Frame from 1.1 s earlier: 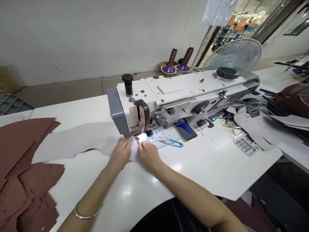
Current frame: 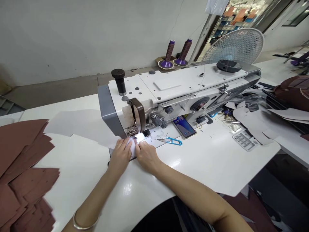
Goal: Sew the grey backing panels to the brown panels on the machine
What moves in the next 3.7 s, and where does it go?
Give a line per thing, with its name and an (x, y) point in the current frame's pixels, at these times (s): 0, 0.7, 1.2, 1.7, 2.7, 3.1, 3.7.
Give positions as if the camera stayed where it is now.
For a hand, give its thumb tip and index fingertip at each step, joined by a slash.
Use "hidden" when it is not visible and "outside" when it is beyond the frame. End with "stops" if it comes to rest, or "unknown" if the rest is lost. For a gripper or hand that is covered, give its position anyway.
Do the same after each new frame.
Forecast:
grey-backed brown fabric panel: (87, 126) (89, 118) (88, 116) (89, 117) (85, 137) stops
right hand: (138, 149)/(137, 150) (137, 148)/(135, 147) (138, 147)/(135, 146) (138, 147)/(136, 146) (135, 143)/(133, 144) (136, 141)/(135, 142) (138, 146)/(135, 144)

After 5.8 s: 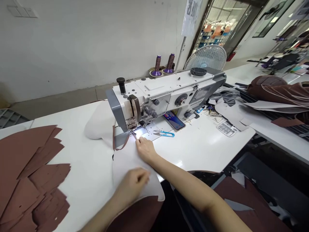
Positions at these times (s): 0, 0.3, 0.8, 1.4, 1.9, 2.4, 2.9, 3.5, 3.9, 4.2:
grey-backed brown fabric panel: (133, 166) (142, 176) (135, 171) (135, 184) (136, 185) (136, 179) (135, 174) (135, 168) (131, 162) (130, 157)
left hand: (147, 175)/(147, 182) (136, 172)/(141, 162) (133, 167)/(138, 164) (128, 153)/(132, 150) (127, 151)/(131, 144) (125, 144)/(129, 138) (128, 145)/(130, 138) (130, 143)/(132, 137) (128, 141)/(131, 135) (127, 137)/(130, 135)

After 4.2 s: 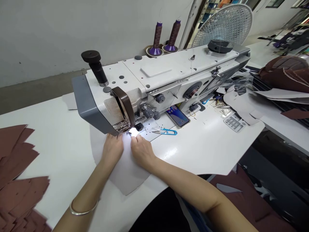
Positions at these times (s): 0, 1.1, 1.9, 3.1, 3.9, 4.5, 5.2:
grey-backed brown fabric panel: (125, 162) (102, 147) (99, 141) (99, 134) (94, 128) (92, 119) (92, 120)
left hand: (120, 138)/(124, 134) (124, 147)/(130, 141) (124, 143)/(130, 137) (126, 145)/(130, 141) (118, 141)/(125, 134) (118, 141)/(125, 134) (113, 138)/(110, 132)

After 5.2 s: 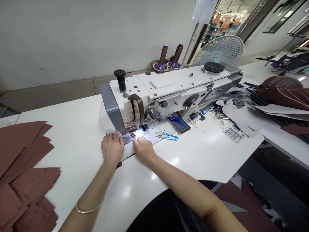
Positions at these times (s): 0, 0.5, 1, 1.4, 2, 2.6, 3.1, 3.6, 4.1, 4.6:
grey-backed brown fabric panel: hidden hidden outside outside outside (92, 170) (96, 154) (91, 164) stops
right hand: (137, 144)/(135, 145) (138, 144)/(135, 146) (137, 147)/(135, 146) (135, 149)/(133, 149) (132, 153)/(129, 151) (136, 157)/(134, 158) (143, 154)/(144, 150) (137, 146)/(136, 145) (139, 145)/(139, 147) (139, 146)/(138, 147)

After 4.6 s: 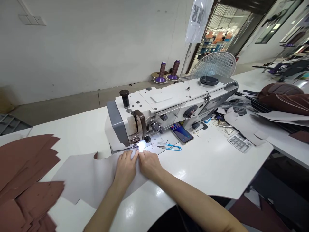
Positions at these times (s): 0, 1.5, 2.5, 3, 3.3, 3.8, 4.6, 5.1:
grey-backed brown fabric panel: (94, 177) (95, 175) (94, 171) (92, 169) (88, 158) (87, 149) (89, 139) (87, 136)

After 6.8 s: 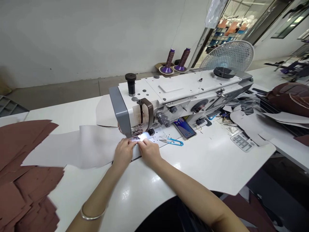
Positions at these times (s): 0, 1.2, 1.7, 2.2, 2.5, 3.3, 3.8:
grey-backed brown fabric panel: (77, 147) (76, 136) (102, 180) (137, 185) (137, 195) (137, 196) (136, 199)
left hand: (132, 144)/(137, 142) (103, 137)/(108, 133) unknown
right hand: (141, 144)/(140, 146) (141, 146)/(139, 146) (140, 143)/(139, 145) (143, 152)/(141, 152) (142, 150)/(140, 151) stops

